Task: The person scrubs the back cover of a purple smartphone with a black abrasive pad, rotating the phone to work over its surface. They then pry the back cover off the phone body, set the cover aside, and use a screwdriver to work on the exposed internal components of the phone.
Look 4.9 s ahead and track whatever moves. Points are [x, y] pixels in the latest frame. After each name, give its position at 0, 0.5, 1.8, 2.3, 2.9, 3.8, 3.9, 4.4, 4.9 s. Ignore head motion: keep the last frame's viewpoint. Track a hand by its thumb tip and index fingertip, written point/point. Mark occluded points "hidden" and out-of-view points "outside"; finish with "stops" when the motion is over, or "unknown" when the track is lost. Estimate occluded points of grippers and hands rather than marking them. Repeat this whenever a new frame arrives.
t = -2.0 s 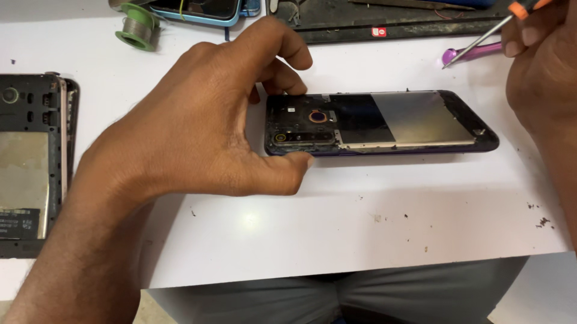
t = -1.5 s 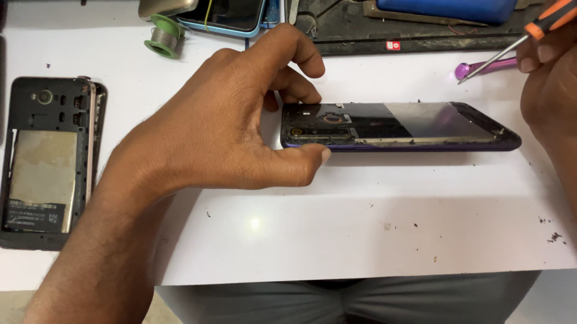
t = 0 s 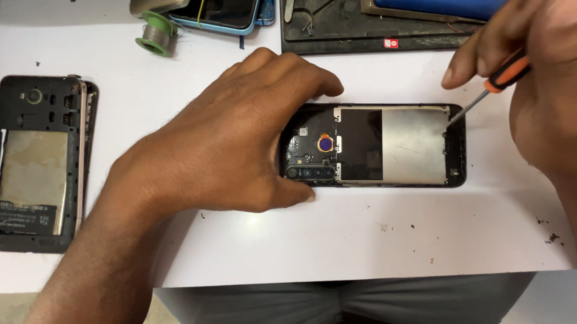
purple smartphone with exposed internals: [372, 146] [376, 143] [376, 141] [388, 136] [407, 120] [409, 129] [410, 127] [404, 132] [408, 133]
orange and black screwdriver: [496, 84] [413, 214] [441, 144] [415, 106] [492, 87] [498, 119] [498, 120] [501, 150] [500, 146]
left hand: [300, 193]/[326, 94] [307, 189]/[339, 85] [301, 172]/[344, 88] [318, 127]/[326, 49] [363, 73]/[352, 86] [355, 77]/[364, 92] [351, 72]/[365, 87] [349, 75]/[334, 80] [342, 84]/[325, 81]
right hand: [547, 34]/[498, 67] [401, 199]/[391, 179] [393, 125]/[422, 116] [380, 170]/[418, 85] [432, 78]/[423, 59] [441, 104]/[440, 79] [441, 105]/[444, 77] [435, 118]/[461, 100] [435, 117]/[459, 98]

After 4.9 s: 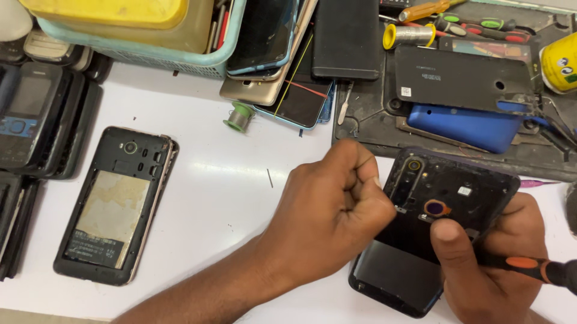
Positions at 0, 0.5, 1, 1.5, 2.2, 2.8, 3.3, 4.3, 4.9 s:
purple smartphone with exposed internals: [426, 237] [429, 241] [427, 251] [420, 243] [437, 248] [432, 253] [429, 250] [459, 230] [439, 244]
orange and black screwdriver: [496, 261] [503, 275] [506, 291] [492, 263] [514, 275] [504, 294] [504, 266] [547, 243] [513, 267]
left hand: [380, 190]/[367, 185] [391, 192]/[391, 194] [395, 199]/[374, 203] [385, 201]/[367, 194] [394, 205]/[384, 196] [403, 202]/[399, 196] [396, 209]/[379, 201] [399, 213]/[386, 199] [403, 203]/[403, 198]
right hand: [447, 225]/[465, 211] [449, 232]/[477, 214] [444, 237]/[482, 221] [442, 229]/[459, 208] [460, 234]/[475, 213] [451, 243]/[486, 224] [453, 230]/[461, 223] [499, 215]/[507, 193] [462, 231]/[479, 218]

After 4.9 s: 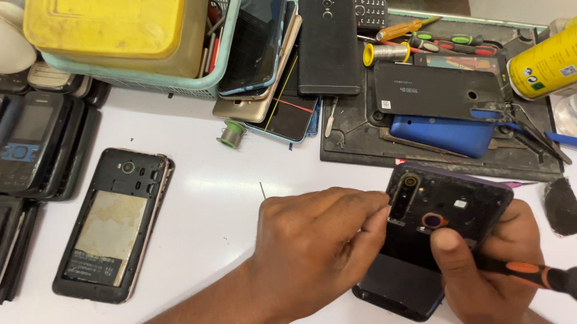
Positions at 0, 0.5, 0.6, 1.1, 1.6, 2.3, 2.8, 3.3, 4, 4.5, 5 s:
purple smartphone with exposed internals: [424, 247] [411, 257] [408, 255] [459, 222] [430, 250] [413, 257] [429, 247] [420, 246] [409, 244] [404, 257] [413, 262]
orange and black screwdriver: [496, 265] [489, 279] [483, 271] [535, 237] [505, 265] [488, 280] [504, 254] [489, 246] [474, 261] [470, 271] [480, 266]
left hand: [385, 208]/[384, 203] [371, 214]/[353, 224] [369, 213]/[352, 221] [384, 266]/[368, 258] [385, 214]/[383, 206] [374, 219]/[361, 217] [370, 207]/[345, 222] [375, 200]/[377, 188] [375, 200]/[372, 189] [368, 204]/[353, 206] [371, 213]/[357, 219]
right hand: [446, 233]/[462, 220] [432, 244]/[458, 228] [430, 238]/[452, 225] [483, 206]/[490, 196] [453, 233]/[465, 218] [432, 244]/[458, 224] [455, 228]/[458, 204] [442, 224]/[439, 202] [425, 229]/[439, 213] [420, 243]/[434, 225] [429, 242]/[433, 219]

